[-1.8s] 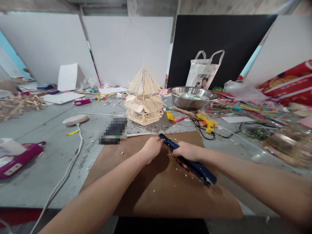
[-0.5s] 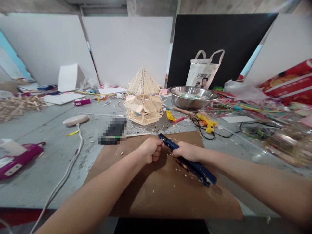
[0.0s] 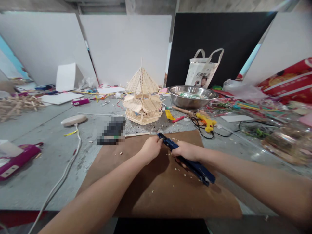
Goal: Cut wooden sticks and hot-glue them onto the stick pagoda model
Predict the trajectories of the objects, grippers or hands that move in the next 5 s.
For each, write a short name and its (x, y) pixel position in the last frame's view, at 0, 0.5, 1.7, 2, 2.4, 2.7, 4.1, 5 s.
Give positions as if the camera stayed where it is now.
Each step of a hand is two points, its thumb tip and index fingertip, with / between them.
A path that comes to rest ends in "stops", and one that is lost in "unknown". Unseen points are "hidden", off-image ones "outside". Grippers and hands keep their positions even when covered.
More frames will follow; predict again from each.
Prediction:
dark blue cutting pliers: (184, 157) (183, 143) (184, 131) (184, 131) (184, 131) (184, 131) (184, 131) (180, 126)
short wooden stick: hidden (159, 131) (164, 138) (164, 139) (165, 139) (164, 140) (155, 134) (152, 125)
left hand: (163, 140)/(162, 146) (159, 132)/(158, 137) (163, 140)/(162, 146) (163, 141)/(159, 145) (163, 142)/(159, 144) (165, 142)/(163, 149) (153, 136)/(156, 135) (151, 128)/(152, 130)
right hand: (173, 155)/(176, 158) (173, 147)/(171, 144) (167, 140)/(166, 139) (167, 140)/(167, 141) (166, 140)/(169, 142) (168, 141)/(166, 144) (171, 139)/(166, 137) (181, 133)/(184, 121)

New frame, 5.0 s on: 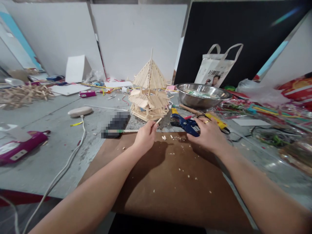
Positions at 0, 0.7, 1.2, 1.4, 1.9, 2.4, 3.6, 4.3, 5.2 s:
dark blue cutting pliers: (188, 126) (208, 126) (183, 134) (182, 136) (181, 137) (180, 137) (177, 136) stops
short wooden stick: (157, 122) (161, 125) (170, 131) (171, 131) (169, 132) (168, 133) (165, 131) (165, 125) (166, 125)
left hand: (157, 125)/(158, 128) (160, 127)/(160, 132) (167, 133)/(168, 139) (168, 135)/(168, 140) (169, 136)/(172, 138) (170, 136)/(172, 140) (177, 138)/(170, 132) (165, 127)/(165, 127) (166, 127)/(164, 134)
right hand: (188, 134)/(192, 121) (198, 129)/(198, 118) (187, 141)/(180, 128) (187, 144)/(179, 130) (186, 146)/(177, 132) (184, 146)/(179, 137) (180, 154)/(175, 127) (182, 146)/(178, 133) (184, 147)/(175, 133)

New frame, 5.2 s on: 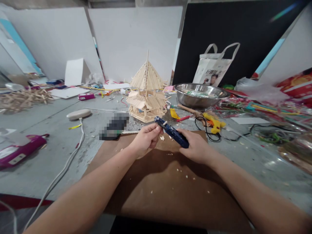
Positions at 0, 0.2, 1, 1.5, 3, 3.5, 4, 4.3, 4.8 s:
dark blue cutting pliers: (175, 134) (175, 134) (174, 134) (174, 135) (184, 156) (200, 137) (202, 132) stops
left hand: (162, 127)/(160, 134) (162, 128)/(160, 134) (163, 126)/(161, 133) (162, 127)/(160, 134) (158, 142)/(157, 144) (157, 138)/(156, 141) (157, 137)/(157, 141) (157, 136)/(156, 139) (157, 138)/(158, 139)
right hand: (181, 147)/(173, 133) (181, 148)/(174, 136) (179, 148)/(174, 138) (179, 149)/(175, 141) (178, 161)/(183, 163) (190, 139)/(199, 137) (178, 128)/(179, 126) (170, 124)/(171, 125) (169, 132)/(169, 135)

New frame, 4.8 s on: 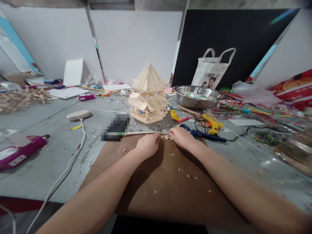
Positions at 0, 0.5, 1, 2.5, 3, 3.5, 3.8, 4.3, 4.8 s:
dark blue cutting pliers: (202, 135) (197, 139) (193, 136) (180, 136) (180, 137) (179, 138) (177, 137) (180, 138) (180, 139)
left hand: (159, 139)/(160, 140) (160, 135)/(160, 134) (160, 132)/(160, 137) (167, 133)/(167, 140) (167, 133)/(169, 137) (168, 134)/(166, 139) (166, 134)/(164, 141) (171, 135)/(169, 140) (171, 136)/(169, 142)
right hand: (170, 133)/(170, 136) (193, 140)/(198, 130) (199, 144)/(200, 130) (188, 147)/(181, 135) (186, 147)/(181, 138) (185, 147)/(183, 143) (184, 147)/(181, 140) (187, 147)/(179, 136) (187, 149)/(178, 135)

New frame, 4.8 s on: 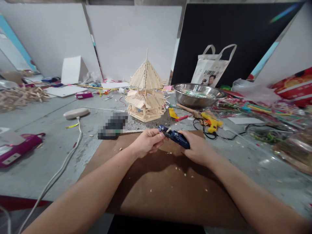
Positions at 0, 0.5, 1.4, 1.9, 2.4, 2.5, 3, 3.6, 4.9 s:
dark blue cutting pliers: (177, 137) (177, 137) (176, 137) (189, 153) (187, 153) (187, 154) (197, 133) (197, 134) (196, 131)
short wooden stick: (166, 133) (165, 133) (163, 132) (163, 140) (162, 140) (163, 141) (164, 143) (164, 142) hidden
left hand: (167, 134)/(166, 140) (165, 135)/(166, 141) (166, 137)/(164, 140) (161, 145)/(161, 147) stops
right hand: (184, 147)/(175, 133) (184, 148)/(176, 136) (181, 147)/(182, 143) (179, 156)/(187, 160) (176, 154)/(186, 159) (176, 155)/(185, 160) (186, 136)/(197, 135) (171, 126)/(170, 121) (143, 104)/(144, 106)

